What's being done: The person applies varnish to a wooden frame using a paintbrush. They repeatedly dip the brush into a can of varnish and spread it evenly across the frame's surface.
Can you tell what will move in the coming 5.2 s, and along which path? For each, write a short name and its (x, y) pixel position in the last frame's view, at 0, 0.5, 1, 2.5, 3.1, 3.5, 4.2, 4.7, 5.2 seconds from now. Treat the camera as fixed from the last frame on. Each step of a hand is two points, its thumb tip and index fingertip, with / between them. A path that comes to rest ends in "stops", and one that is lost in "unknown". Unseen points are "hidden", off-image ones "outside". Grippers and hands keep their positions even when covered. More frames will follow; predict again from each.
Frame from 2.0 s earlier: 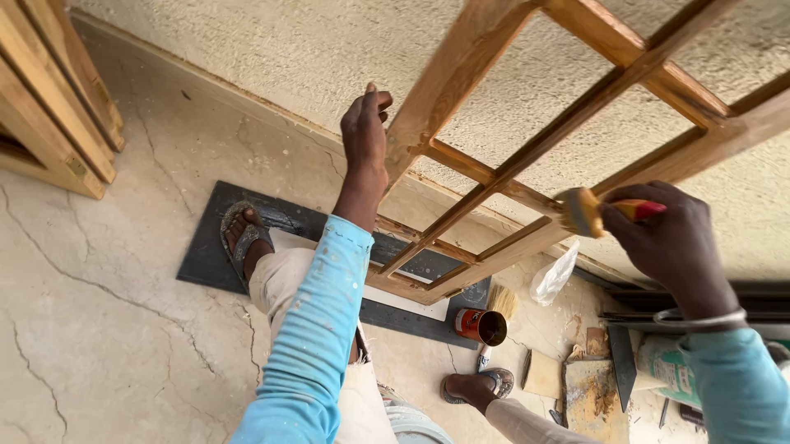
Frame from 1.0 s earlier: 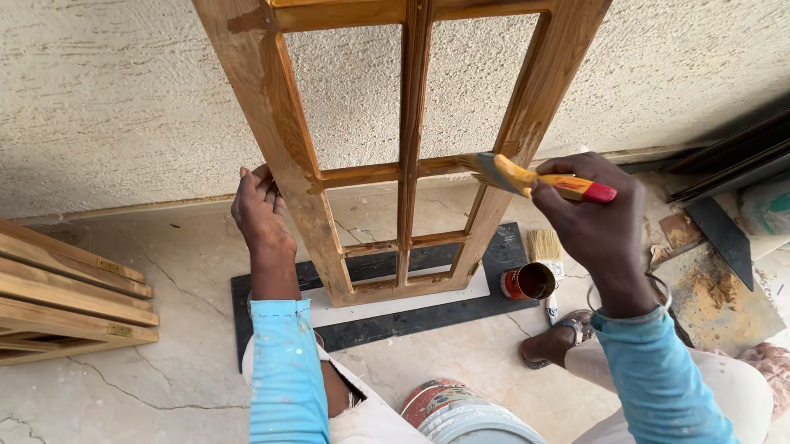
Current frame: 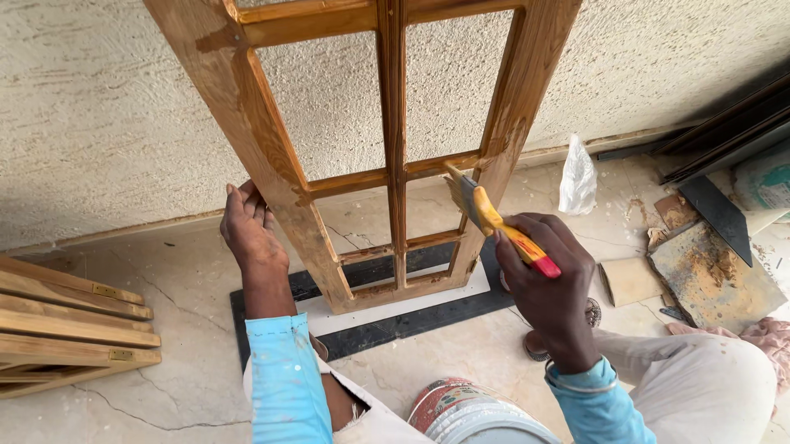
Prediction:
yellow paintbrush with red-tipped handle: (491, 220) (472, 226) (490, 216) (530, 144) (527, 159) (507, 156) (555, 168) (531, 182) (504, 189)
left hand: (226, 184)/(253, 174) (223, 190)/(253, 179) (205, 213)/(227, 206) (238, 270)/(249, 261) (241, 266)/(254, 259) (239, 265)/(255, 256) (232, 258)/(250, 249) stops
right hand: (507, 233)/(516, 218) (487, 245)/(497, 232) (518, 227)/(518, 214) (553, 187)/(556, 168) (543, 195)/(547, 175) (529, 205)/(528, 187) (572, 186)/(567, 173) (559, 201)/(559, 189) (534, 207)/(531, 197)

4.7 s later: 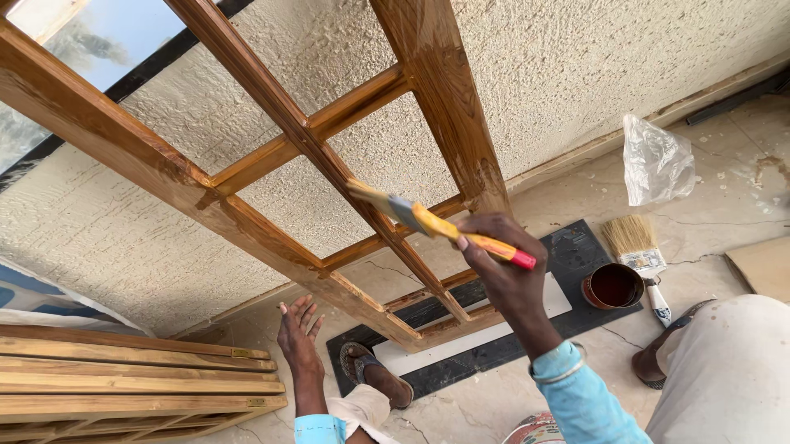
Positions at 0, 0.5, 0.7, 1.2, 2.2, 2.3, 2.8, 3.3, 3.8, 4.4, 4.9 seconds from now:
yellow paintbrush with red-tipped handle: (434, 223) (435, 228) (468, 239) (446, 223) (460, 166) (454, 192) (438, 177) (390, 211) (445, 218) (320, 223) (397, 190)
left hand: (283, 307)/(304, 299) (284, 307)/(305, 298) (284, 311)/(306, 301) (284, 305)/(305, 296) (285, 313)/(308, 301) (286, 313)/(309, 302) (296, 320)/(317, 310) (301, 317)/(321, 311) (307, 312)/(328, 302) (300, 310)/(324, 292) (301, 307)/(325, 293)
right hand: (467, 233)/(467, 222) (467, 238)/(465, 228) (488, 249)/(487, 242) (444, 200)/(448, 199) (500, 187)/(488, 183) (494, 195)/(482, 192) (474, 227)/(461, 222) (441, 235)/(427, 231) (488, 245)/(475, 236) (394, 262)/(338, 261) (462, 243)/(411, 226)

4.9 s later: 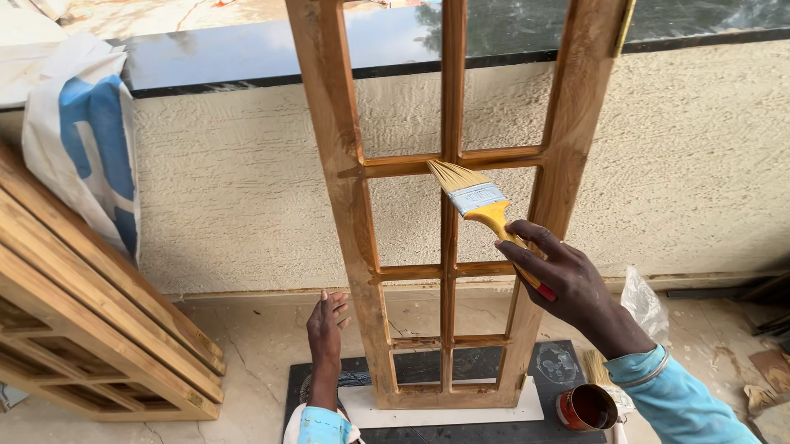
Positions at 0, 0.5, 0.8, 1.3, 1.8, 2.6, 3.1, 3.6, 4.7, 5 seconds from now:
yellow paintbrush with red-tipped handle: (491, 218) (628, 218) (539, 222) (565, 213) (609, 225) (550, 285) (478, 301) (488, 305) (518, 310) (517, 287)
left hand: (323, 294)/(341, 294) (322, 290)/(339, 291) (325, 286)/(340, 288) (319, 287)/(338, 287) (321, 283)/(342, 284) (322, 278)/(344, 276) (314, 283)/(337, 280) (318, 283)/(342, 281) stops
right hand: (520, 277)/(498, 245) (631, 267)/(628, 242) (567, 278)/(555, 252) (590, 257)/(586, 238) (625, 258)/(631, 250) (567, 313)/(569, 303) (490, 336)/(489, 320) (527, 347)/(499, 328) (557, 362)/(531, 337) (554, 327)/(526, 307)

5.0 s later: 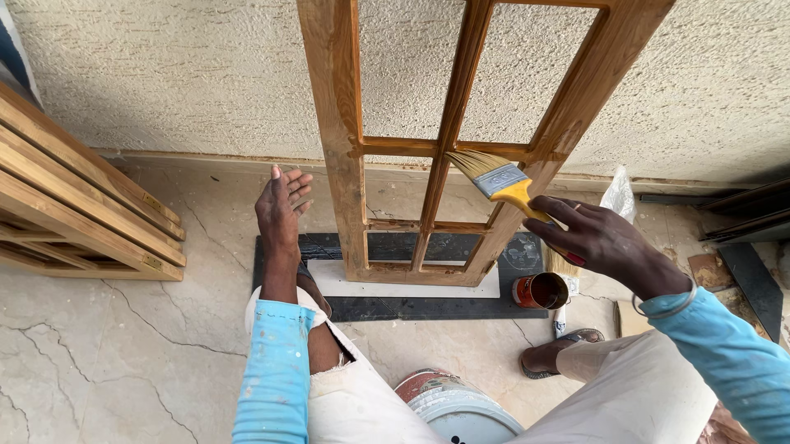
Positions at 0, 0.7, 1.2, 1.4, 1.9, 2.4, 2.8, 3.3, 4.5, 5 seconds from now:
yellow paintbrush with red-tipped handle: (517, 196) (525, 190) (617, 222) (512, 211) (443, 207) (550, 240) (612, 287) (565, 279) (514, 277) (465, 216)
left hand: (274, 170)/(299, 173) (266, 168)/(292, 171) (277, 167)/(301, 170) (282, 165)/(307, 166) (275, 173)/(305, 171) (256, 161)/(287, 159) (286, 159)/(305, 164) (288, 151)/(300, 155) (291, 162)/(299, 162) (274, 169)/(285, 170)
right hand: (549, 244)/(524, 221) (555, 238)/(530, 214) (619, 265)/(620, 244) (539, 247)/(540, 232) (448, 233)/(450, 222) (570, 264)/(577, 250) (626, 277)/(630, 281) (573, 275)/(576, 275) (544, 296)/(538, 287) (497, 240)/(489, 234)

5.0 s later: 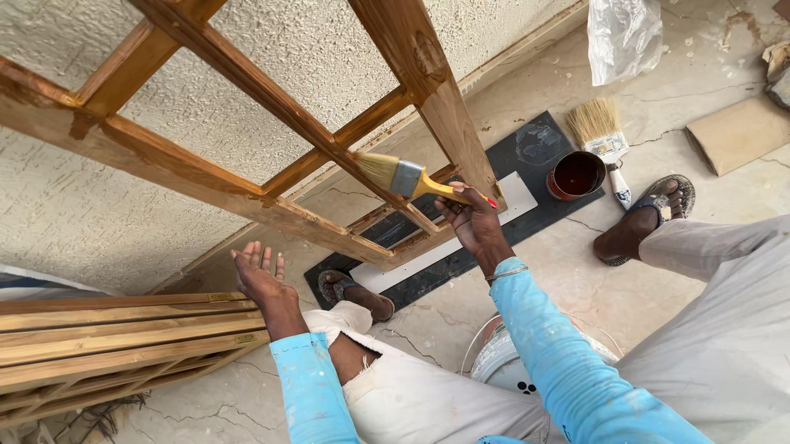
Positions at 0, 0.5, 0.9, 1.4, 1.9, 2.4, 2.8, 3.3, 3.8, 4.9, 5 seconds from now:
yellow paintbrush with red-tipped handle: (426, 184) (426, 171) (436, 186) (456, 218) (458, 177) (435, 175) (441, 204) (471, 204) (473, 206) (441, 214) (425, 234)
left hand: (234, 255)/(253, 244) (230, 247)/(249, 237) (230, 246)/(249, 235) (235, 241)/(255, 230) (236, 244)/(255, 230) (237, 248)/(257, 236) (225, 230)/(248, 216) (234, 214)/(259, 198) (234, 218)/(259, 201) stops
right hand: (470, 188)/(462, 185) (465, 175)/(458, 173) (472, 189)/(468, 190) (487, 199)/(483, 200) (473, 170)/(473, 170) (471, 160)/(471, 160) (461, 201)/(464, 195) (469, 215)/(471, 205) (478, 220)/(486, 211) (453, 235)/(455, 223) (439, 246)/(440, 234)

